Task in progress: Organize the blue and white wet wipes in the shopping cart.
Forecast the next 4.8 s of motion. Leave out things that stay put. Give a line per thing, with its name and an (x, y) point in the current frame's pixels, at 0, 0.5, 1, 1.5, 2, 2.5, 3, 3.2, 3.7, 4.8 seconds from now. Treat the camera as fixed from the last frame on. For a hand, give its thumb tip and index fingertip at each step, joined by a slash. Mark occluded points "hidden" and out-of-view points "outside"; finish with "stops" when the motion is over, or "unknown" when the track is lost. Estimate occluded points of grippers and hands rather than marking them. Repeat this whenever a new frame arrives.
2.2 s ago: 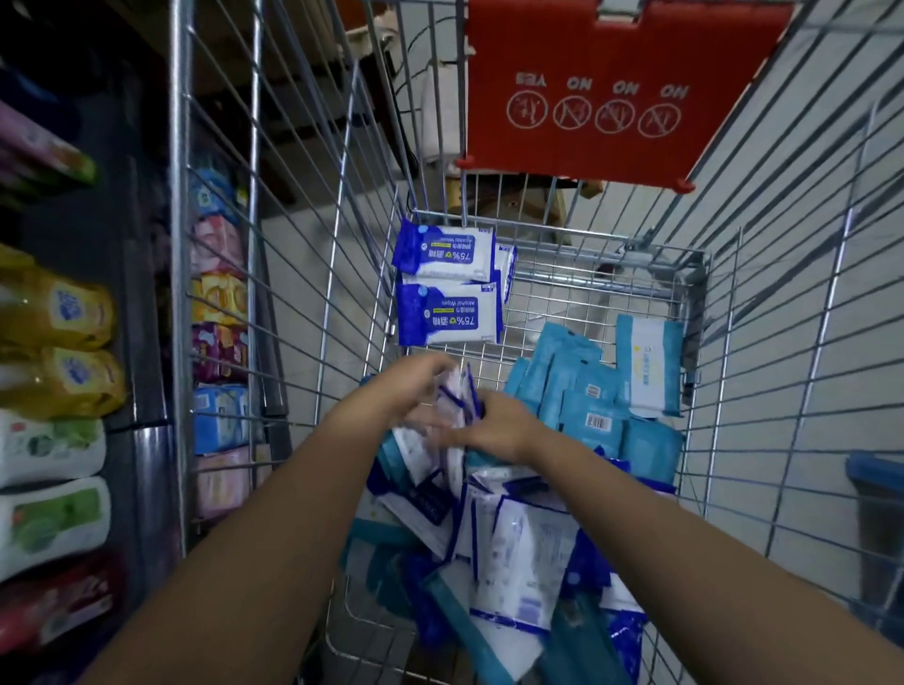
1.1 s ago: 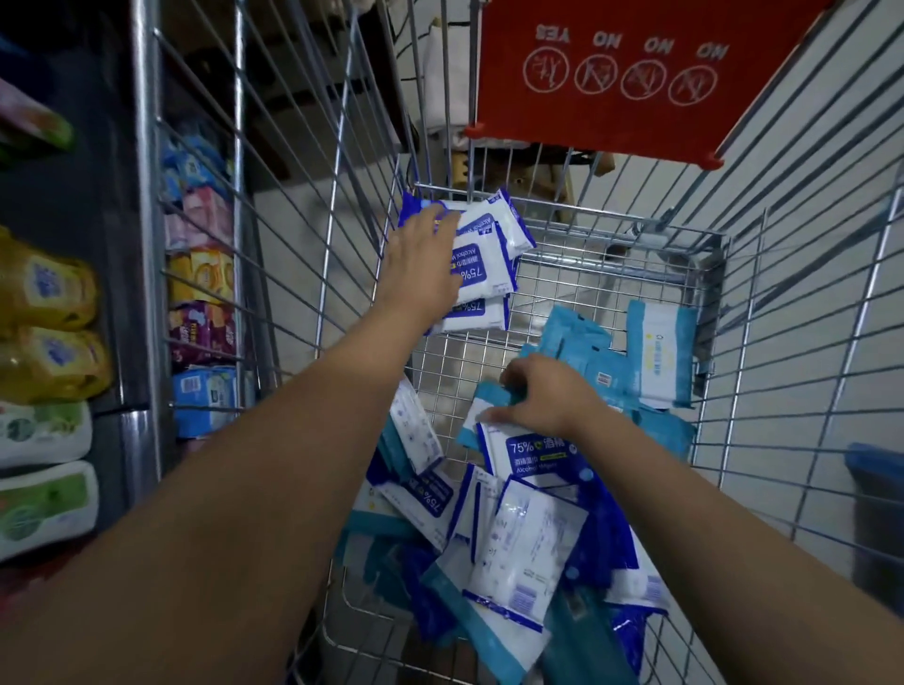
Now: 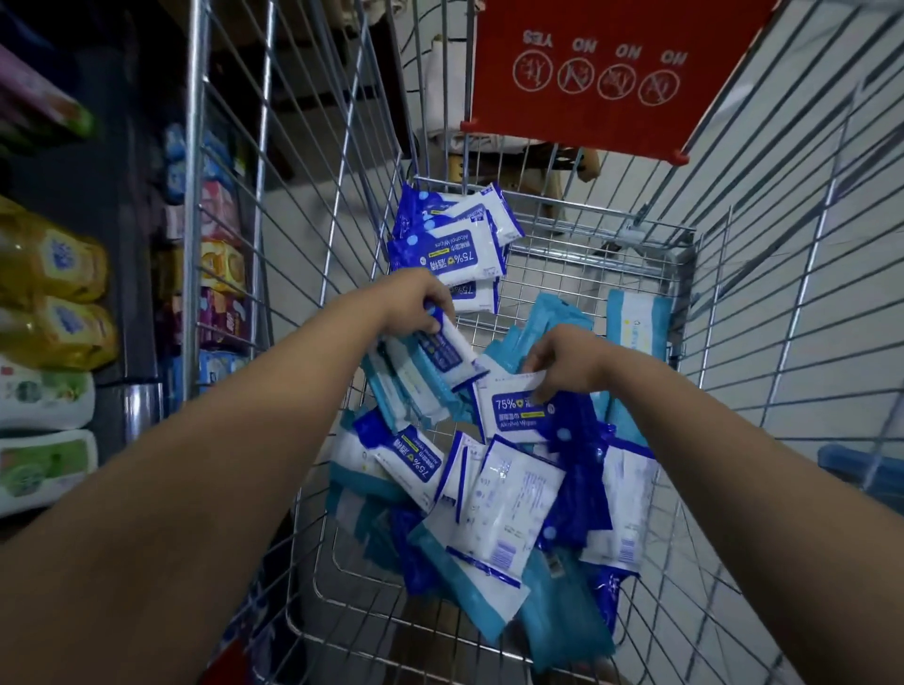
blue and white alcohol wipe pack: (446, 349) (457, 222) (441, 236) stops
blue and white alcohol wipe pack: (530, 410) (487, 302) (448, 201) stops
bunch of teal wipe packs: (407, 381) (407, 381) (432, 391) (404, 407) (546, 270) (653, 233) (647, 232) stops
teal wipe pack: (487, 370) (487, 370) (487, 370) (506, 386) (643, 330) (649, 301) (690, 169) (687, 202) (679, 223) (679, 223)
teal wipe pack: (637, 323) (637, 323) (637, 323) (637, 323) (637, 323) (637, 323) (637, 323) (637, 323) (645, 331) (615, 300)
bunch of teal wipe packs: (551, 322) (551, 322) (551, 322) (551, 322) (551, 322) (551, 322) (551, 322) (551, 322) (604, 307) (587, 332)
left hand: (437, 325)/(452, 313) (422, 211)/(428, 186) (421, 392)/(458, 336) (378, 396)/(404, 378) (538, 296)/(549, 269) (615, 239)/(613, 204) (582, 222)/(591, 234) (576, 301)/(565, 283) (563, 327)/(528, 300) (558, 367)/(546, 325)
right hand: (536, 401)/(527, 386) (501, 288)/(494, 271) (496, 253)/(521, 213) (509, 413)/(515, 377) (596, 374)/(614, 367) (603, 366)/(605, 369) (671, 245)/(692, 210) (665, 271)/(693, 235) (612, 343)/(669, 322) (595, 353)/(609, 343)

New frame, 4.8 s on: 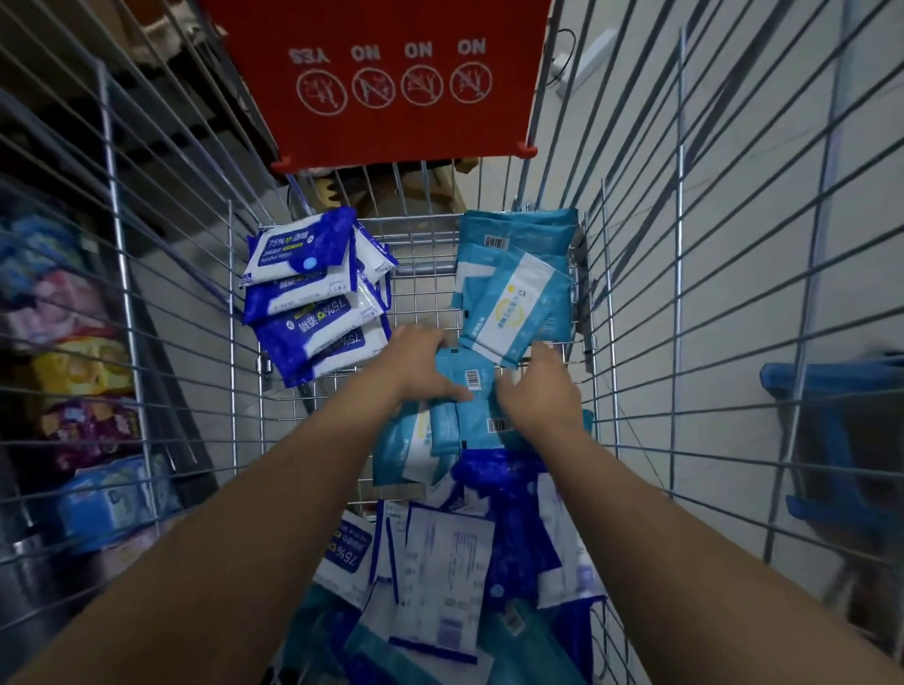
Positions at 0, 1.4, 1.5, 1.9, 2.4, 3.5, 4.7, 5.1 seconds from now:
bunch of teal wipe packs: (466, 379) (506, 313) (507, 315) (507, 282) (531, 301) stops
teal wipe pack: (490, 427) (490, 427) (490, 427) (490, 427) (495, 419) (523, 338) (526, 245) (526, 245)
teal wipe pack: (410, 446) (410, 446) (410, 446) (410, 446) (410, 446) (410, 446) (442, 443) (439, 445)
left hand: (470, 396)/(451, 349) (488, 346)/(429, 290) (497, 359)/(428, 263) (498, 334)/(466, 292) (472, 301)/(461, 273) (482, 305)/(460, 285) (451, 438)/(442, 416) (445, 459)/(436, 417)
right hand: (504, 370)/(519, 353) (514, 350)/(554, 337) (504, 371)/(540, 351) (547, 329)/(550, 275) (461, 426)/(484, 398) (513, 380)/(525, 344) (477, 403)/(479, 376) (480, 417)/(481, 394)

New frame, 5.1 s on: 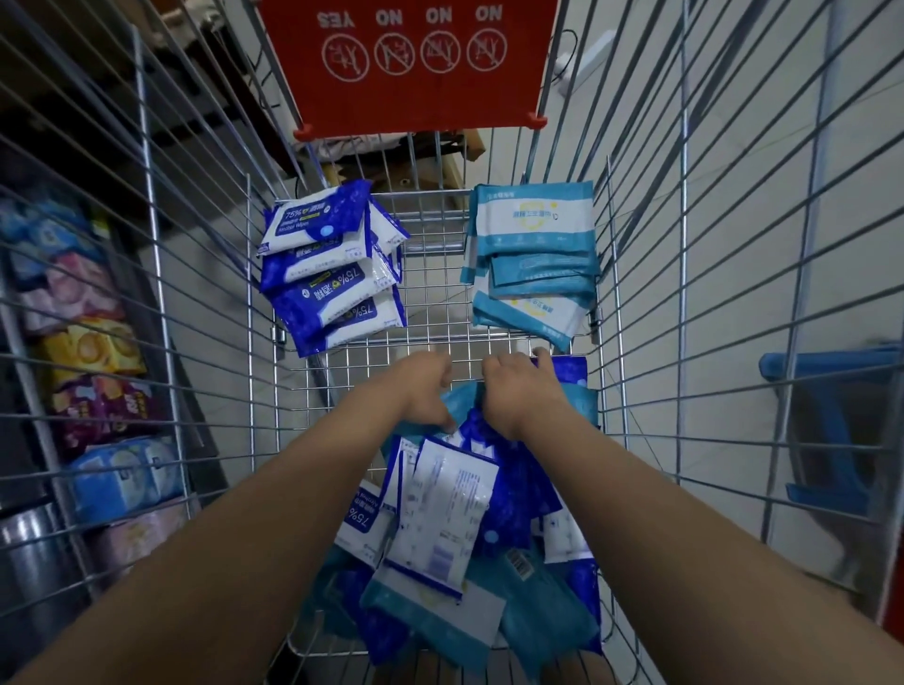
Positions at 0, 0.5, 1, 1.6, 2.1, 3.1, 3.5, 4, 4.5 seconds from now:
teal wipe pack: (449, 410) (520, 200) (520, 208) (488, 205) (488, 205) hidden hidden hidden hidden
teal wipe pack: hidden (493, 360) (534, 257) (555, 209) stops
blue and white alcohol wipe pack: (441, 514) (441, 514) (441, 514) (441, 514) (402, 485) (285, 341) (293, 351) (292, 367) (293, 393)
blue and white alcohol wipe pack: hidden hidden hidden hidden (458, 437) (380, 369) (379, 399) (369, 403) (369, 403)
blue and white alcohol wipe pack: (508, 477) (508, 477) (508, 477) (508, 477) (467, 481) (359, 429) (409, 398) (394, 375) (403, 373)
left hand: (455, 426)/(446, 385) (506, 199)/(504, 195) (509, 262)/(483, 261) (508, 253)/(516, 227) (418, 474)/(428, 427) (347, 357)/(329, 334) (317, 368)/(288, 330) (368, 429)/(345, 318) (384, 398)/(373, 347)
right hand: (488, 386)/(490, 365) (513, 353)/(504, 349) (581, 221)/(562, 230) (550, 254)/(582, 222) (443, 468)/(468, 386) (385, 383)/(390, 354) (453, 380)/(450, 354) (407, 343)/(401, 322) (431, 334)/(423, 330)

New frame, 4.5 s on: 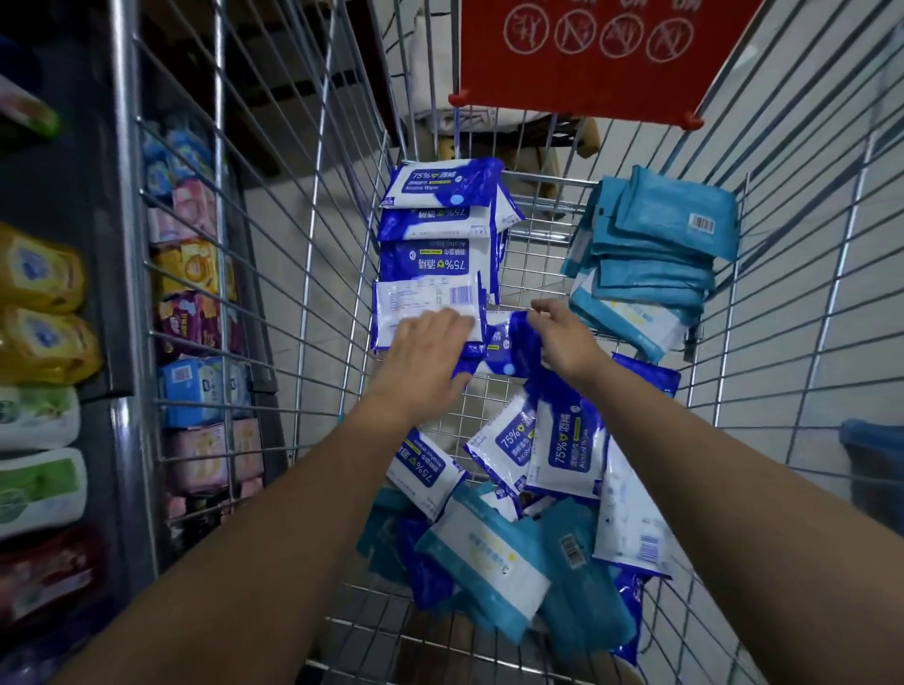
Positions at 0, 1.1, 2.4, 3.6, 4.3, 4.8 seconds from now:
blue and white alcohol wipe pack: (504, 441) (520, 349) (438, 299) stops
blue and white alcohol wipe pack: (566, 438) (562, 424) (432, 281) hidden hidden hidden
blue and white alcohol wipe pack: (424, 472) (424, 472) (434, 477) (449, 247) stops
teal wipe pack: (484, 559) (484, 559) (484, 559) (537, 408) (672, 204) (672, 204)
left hand: (471, 366)/(471, 315) (508, 343)/(504, 326) (406, 513)/(444, 430) (516, 371)/(501, 374) (663, 266)/(623, 229) (587, 397)/(583, 387)
right hand: (528, 315)/(518, 310) (564, 402)/(585, 381) (483, 496)/(493, 464) (550, 417)/(547, 391) (641, 370)/(646, 360) (599, 396)/(649, 364)

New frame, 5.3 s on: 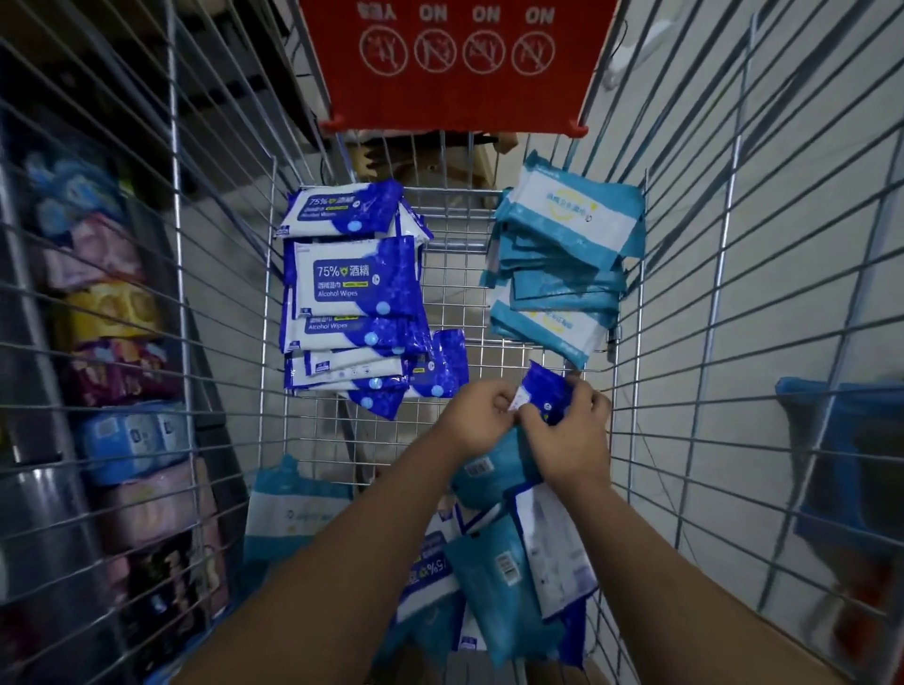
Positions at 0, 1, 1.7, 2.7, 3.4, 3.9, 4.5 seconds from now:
blue and white alcohol wipe pack: (541, 394) (352, 281) (352, 281) (352, 281) hidden hidden hidden
blue and white alcohol wipe pack: (555, 548) (552, 553) (432, 353) (340, 234) hidden hidden hidden
teal wipe pack: (494, 469) (466, 473) (466, 473) (466, 473) (466, 473) (477, 468) (474, 452)
blue and white alcohol wipe pack: (429, 568) (429, 568) (429, 568) (404, 569) (352, 239) (333, 199) (333, 199)
blue and white alcohol wipe pack: hidden (491, 510) (491, 510) (491, 510) (491, 510) (491, 510) (513, 498)
left hand: (516, 412)/(520, 411) (409, 354)/(397, 377) (433, 339)/(435, 329) (412, 568)/(404, 535) (359, 315)/(360, 307) (436, 444)/(437, 440) (486, 510)/(487, 516)
right hand: (527, 405)/(565, 374) (517, 479)/(558, 425) (478, 292)/(461, 331) (433, 557)/(466, 527) (448, 377)/(463, 385) (504, 502)/(522, 457) (543, 521)/(549, 504)

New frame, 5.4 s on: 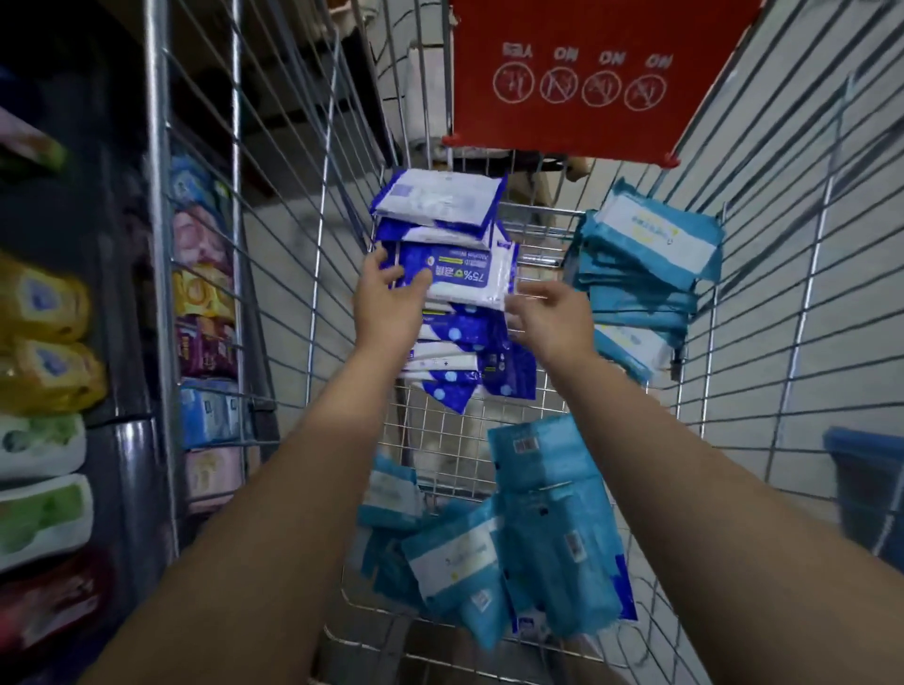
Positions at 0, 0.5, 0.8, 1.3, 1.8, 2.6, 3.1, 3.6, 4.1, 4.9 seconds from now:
blue and white alcohol wipe pack: (531, 621) (531, 621) (531, 621) (542, 613) (547, 554) (466, 242) (437, 189) stops
teal wipe pack: (455, 555) (457, 557) (463, 561) (450, 493) (450, 493) (450, 493) (450, 493) (476, 489) (537, 431) (671, 251)
teal wipe pack: (565, 558) (551, 573) (576, 532) (623, 431) (623, 431) (623, 431) (623, 431) (623, 431) (623, 431) (625, 421)
left hand: (426, 270)/(388, 252) (479, 483)/(466, 462) (493, 553)/(468, 503) (540, 597)/(524, 540) (535, 503)/(546, 497) (426, 251)/(403, 223) (467, 339)/(447, 300) (476, 522)/(457, 455) (518, 439)/(537, 408) (617, 346)/(621, 321)
right hand: (502, 301)/(504, 292) (506, 496)/(509, 462) (508, 575)/(492, 497) (551, 599)/(534, 486) (557, 542)/(548, 473) (502, 262)/(505, 251) (504, 348)/(524, 300) (501, 534)/(491, 470) (549, 419)/(560, 418) (593, 450)/(645, 393)

